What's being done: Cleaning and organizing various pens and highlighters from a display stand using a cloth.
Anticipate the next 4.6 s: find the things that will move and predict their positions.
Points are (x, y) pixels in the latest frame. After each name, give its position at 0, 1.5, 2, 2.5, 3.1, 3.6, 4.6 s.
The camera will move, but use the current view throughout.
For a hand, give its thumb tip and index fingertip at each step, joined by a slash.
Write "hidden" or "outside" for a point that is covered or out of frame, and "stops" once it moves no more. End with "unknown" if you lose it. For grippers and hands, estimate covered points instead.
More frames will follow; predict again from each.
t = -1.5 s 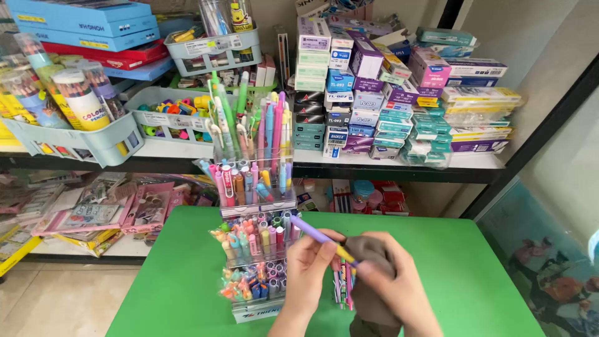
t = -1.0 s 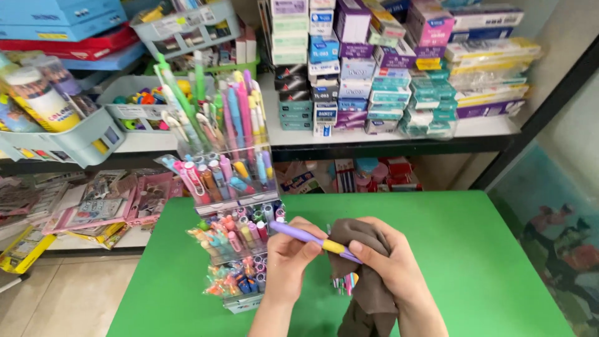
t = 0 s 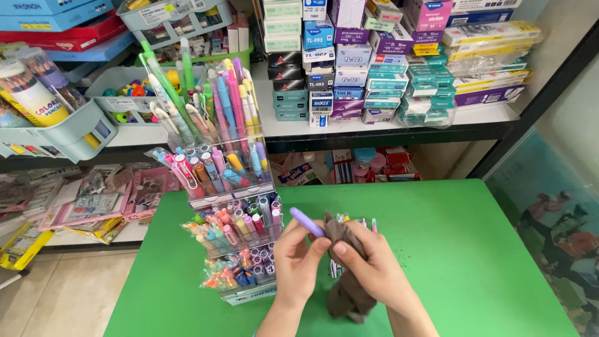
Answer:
brown cloth: (349, 271) (332, 276) (332, 269) (332, 273) (376, 235) (372, 248) (450, 195)
purple pen with yellow grip: (316, 230) (302, 225) (302, 243) (288, 229) (319, 228) (335, 233) (357, 240)
left hand: (331, 240)/(326, 231) (313, 238)/(316, 234) (308, 247)/(309, 238) (289, 233)/(294, 221) (331, 238)/(328, 225) (351, 254)/(352, 240) (358, 250)/(362, 242)
right hand: (336, 246)/(332, 242) (326, 256)/(318, 263) (348, 229)/(341, 220) (316, 274)/(320, 242) (399, 205)/(393, 191) (363, 215)/(370, 218) (473, 191)/(479, 187)

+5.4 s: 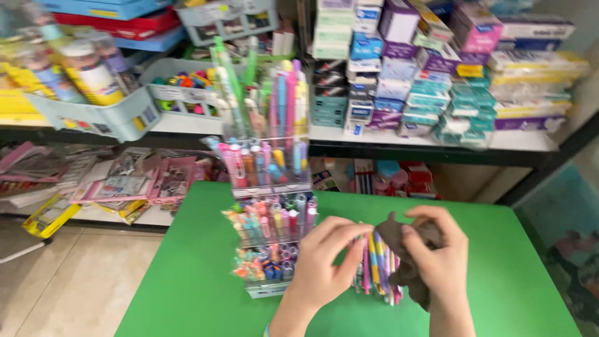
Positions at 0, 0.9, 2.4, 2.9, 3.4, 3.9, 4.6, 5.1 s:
brown cloth: (410, 253) (315, 181) (403, 255) (407, 253) (379, 252) (378, 254) (376, 257) (390, 264)
blue pen with pink grip: (278, 174) (281, 163) (412, 242) (404, 243) (384, 227) (381, 216) (346, 232) (346, 235)
left hand: (361, 241)/(368, 228) (271, 216)/(272, 207) (393, 255)/(389, 260) (392, 256)/(374, 257) (365, 238)/(362, 251) (360, 234)/(346, 210) (344, 227)/(338, 219) (354, 238)/(353, 229)
right hand: (405, 229)/(410, 217) (288, 139)/(304, 128) (422, 231)/(417, 216) (441, 213)/(427, 211) (419, 221)/(391, 197) (379, 227)/(384, 207) (357, 251)/(365, 221) (376, 249)/(375, 227)

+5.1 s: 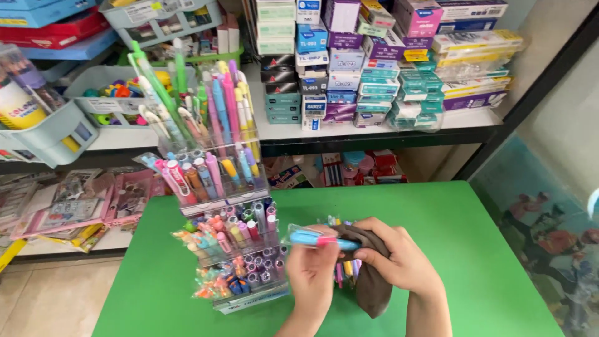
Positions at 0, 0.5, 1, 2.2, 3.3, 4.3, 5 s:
brown cloth: (371, 267) (407, 281) (412, 248) (346, 256) (284, 204) (366, 246) (377, 241)
blue pen with pink grip: (324, 242) (340, 236) (342, 245) hidden (344, 247) stops
yellow pen with blue grip: (230, 169) (230, 169) (230, 169) (230, 169) (241, 171) (360, 228) (360, 246)
left hand: (332, 245)/(329, 236) (337, 237)/(345, 239) (345, 240)/(331, 226) (338, 257)/(344, 243) (260, 235)/(254, 230) (345, 246)/(340, 244) (356, 260)/(348, 257)
right hand: (355, 254)/(351, 230) (387, 272)/(380, 242) (427, 219)/(415, 215) (365, 235)/(356, 229) (232, 162)/(243, 151) (388, 239)/(375, 227) (417, 211)/(389, 206)

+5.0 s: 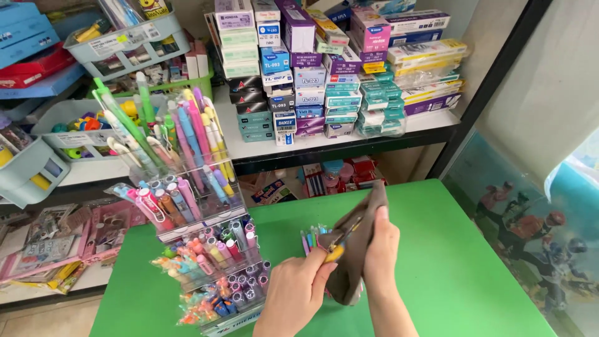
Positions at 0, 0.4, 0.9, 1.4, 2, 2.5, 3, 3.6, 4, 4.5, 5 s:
brown cloth: (352, 243) (328, 250) (319, 254) (308, 280) (336, 268) (347, 285) (344, 240) (349, 257) (329, 263) (321, 283) (354, 269)
yellow pen with blue grip: (337, 251) (337, 225) (330, 206) (276, 249) (289, 246) (283, 239) (317, 249) (330, 260) (303, 253) (292, 246) (292, 233)
left hand: (331, 264)/(323, 262) (307, 247)/(311, 246) (301, 253)/(298, 232) (281, 251)/(284, 249) (290, 251)/(288, 236) (291, 249)/(308, 243) (317, 258)/(328, 250) (327, 275)/(325, 275) (313, 258)/(312, 249) (295, 266)/(303, 256) (315, 245)/(316, 237)
right hand: (384, 211)/(360, 209) (356, 230)/(338, 213) (318, 231)/(316, 231) (293, 282)/(295, 265) (328, 257)/(333, 250) (345, 273)/(342, 278) (357, 227)/(347, 219) (358, 219)/(343, 227) (327, 231)/(317, 228) (308, 274)/(303, 258) (335, 258)/(337, 253)

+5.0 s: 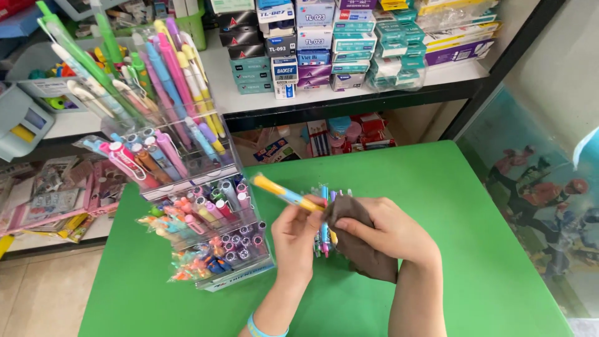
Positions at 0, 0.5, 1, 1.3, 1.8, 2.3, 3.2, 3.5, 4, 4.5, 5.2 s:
brown cloth: (360, 239) (410, 208) (446, 191) (401, 213) (247, 143) (208, 122) (375, 232) (338, 206) (362, 194) (376, 200) (333, 214)
yellow pen with blue grip: (295, 198) (338, 205) (336, 213) stops
light blue patterned pen: (202, 140) (202, 140) (202, 140) (202, 140) (202, 140) (259, 157) (357, 187) (351, 175) (341, 214) (356, 207) (343, 174)
left hand: (320, 211)/(321, 203) (341, 220)/(330, 204) (340, 223)/(333, 207) (343, 224)/(339, 206) (225, 211)/(216, 198) (214, 210)/(208, 203) (317, 221)/(310, 223) (321, 214)/(321, 224) (337, 228)/(329, 227) (337, 230)/(325, 234) (318, 217)/(320, 229)
right hand: (341, 227)/(343, 220) (419, 193)/(417, 175) (476, 175)/(467, 162) (432, 172)/(417, 170) (214, 149)/(226, 137) (188, 135)/(205, 122) (395, 172)/(386, 166) (369, 188)/(357, 168) (376, 170)/(360, 165) (404, 162)/(379, 177) (333, 203)/(321, 183)

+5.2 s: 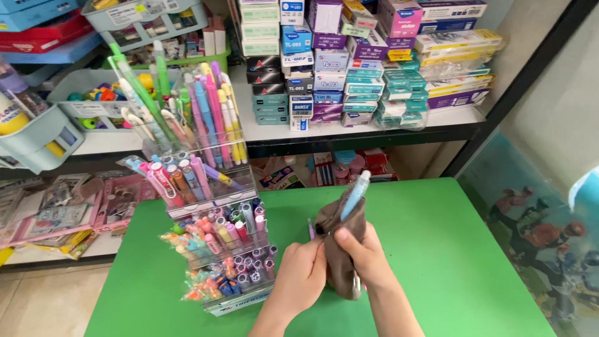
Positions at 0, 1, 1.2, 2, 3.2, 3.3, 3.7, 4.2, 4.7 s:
brown cloth: (341, 242) (349, 266) (364, 250) (343, 241) (374, 266) (372, 262) (369, 268) (407, 247) (412, 221)
light blue patterned pen: (350, 204) (293, 242) (312, 235) (364, 204) (326, 224) (325, 222) (318, 227) (331, 237) (333, 227)
left hand: (327, 244)/(328, 256) (272, 235)/(265, 224) (279, 236)/(271, 226) (328, 240)/(333, 245) (326, 237)/(326, 231) (342, 240)/(341, 237) (315, 225)/(326, 231) (338, 246)/(327, 234) (338, 241)/(331, 229)
right hand: (341, 231)/(329, 212) (338, 272)/(337, 251) (362, 245)/(361, 230) (353, 222)/(340, 215) (358, 267)/(367, 259) (355, 264)/(368, 258) (355, 284)/(360, 259) (401, 230)/(404, 215) (419, 200)/(417, 189)

